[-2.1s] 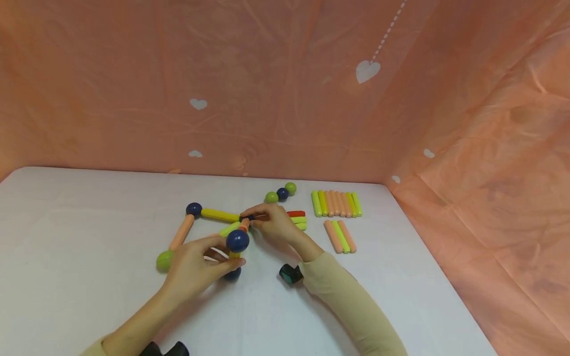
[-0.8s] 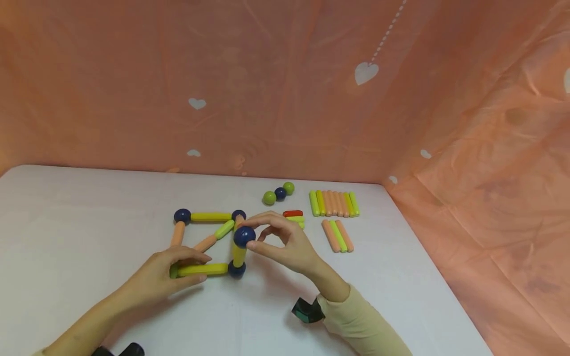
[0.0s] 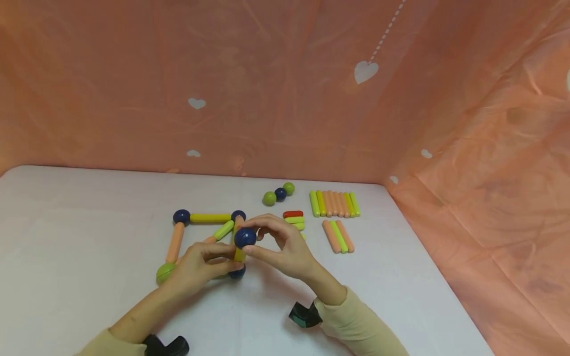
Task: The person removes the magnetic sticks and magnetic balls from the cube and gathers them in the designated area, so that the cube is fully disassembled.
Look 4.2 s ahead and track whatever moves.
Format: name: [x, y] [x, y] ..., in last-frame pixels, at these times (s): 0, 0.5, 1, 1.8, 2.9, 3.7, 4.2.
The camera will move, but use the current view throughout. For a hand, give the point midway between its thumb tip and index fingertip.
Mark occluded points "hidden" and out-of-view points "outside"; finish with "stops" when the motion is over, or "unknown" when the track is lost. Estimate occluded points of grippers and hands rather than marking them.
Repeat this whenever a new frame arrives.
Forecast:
dark blue magnetic ball: [245, 238] [256, 228] [248, 232] [253, 235] [254, 235] [256, 232] [263, 230]
short red magnetic stick: hidden [237, 234] [236, 227] [239, 229] [242, 227] [241, 229] [245, 221]
right hand: [240, 239] [250, 227] [243, 232] [249, 236] [245, 236] [248, 232] [253, 230]

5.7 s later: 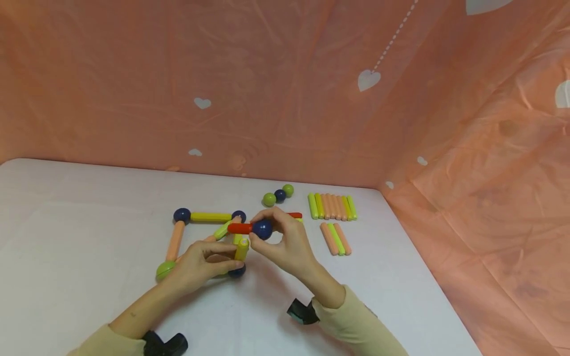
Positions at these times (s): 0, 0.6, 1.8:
dark blue magnetic ball: [262, 229] [249, 226] [267, 228]
short red magnetic stick: [240, 228] [234, 227] [253, 223]
right hand: [248, 229] [234, 228] [255, 226]

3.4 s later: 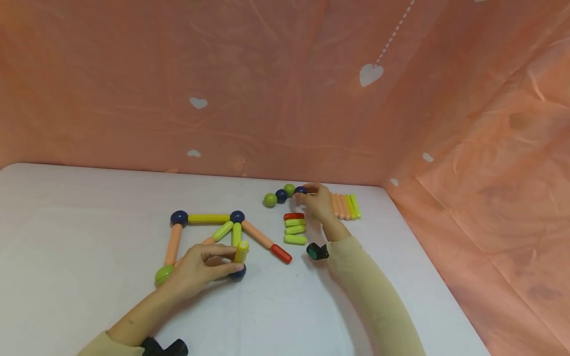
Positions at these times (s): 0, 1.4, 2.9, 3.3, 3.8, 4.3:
short red magnetic stick: [281, 254] [281, 254] [299, 251] [301, 253] [301, 253] hidden
right hand: [296, 192] [283, 219] [289, 251] [272, 238] [246, 235] [256, 227]

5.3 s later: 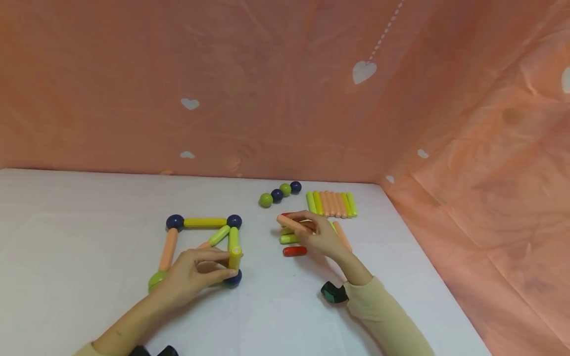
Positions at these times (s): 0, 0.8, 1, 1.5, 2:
long peach magnetic stick: [293, 224] [349, 229] [351, 231] [352, 238] [353, 240]
left hand: [233, 265] [233, 265] [234, 265] [234, 265] [221, 265]
right hand: [287, 225] [346, 228] [349, 232] [347, 229] [304, 224]

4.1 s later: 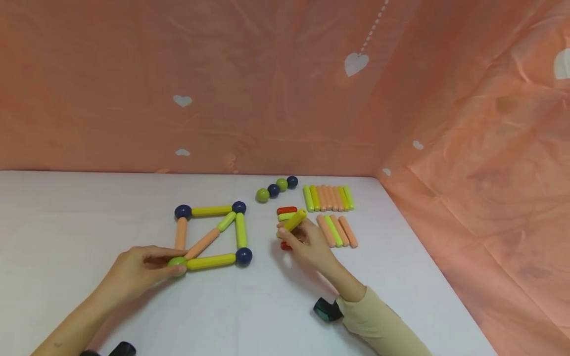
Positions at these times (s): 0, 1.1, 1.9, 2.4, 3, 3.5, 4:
long yellow magnetic stick: [293, 222] [352, 227] [352, 229] stops
right hand: [276, 228] [352, 227] [312, 219] [258, 235] [231, 261] [232, 256] [235, 248]

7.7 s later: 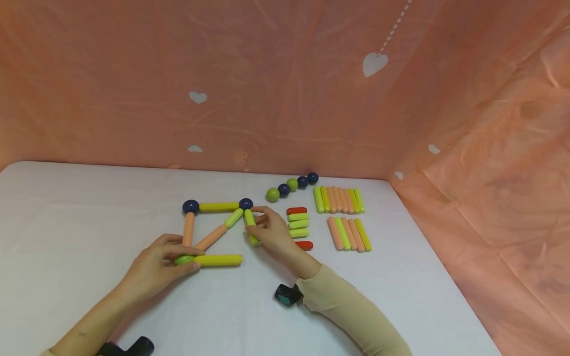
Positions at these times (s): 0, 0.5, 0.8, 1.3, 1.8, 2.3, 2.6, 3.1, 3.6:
long lime green magnetic stick: [251, 226] [253, 228] [280, 218] [319, 226] [326, 233] stops
right hand: [244, 220] [245, 221] [271, 211] [313, 216] [320, 223] [313, 222] [273, 232] [231, 253] [224, 263]

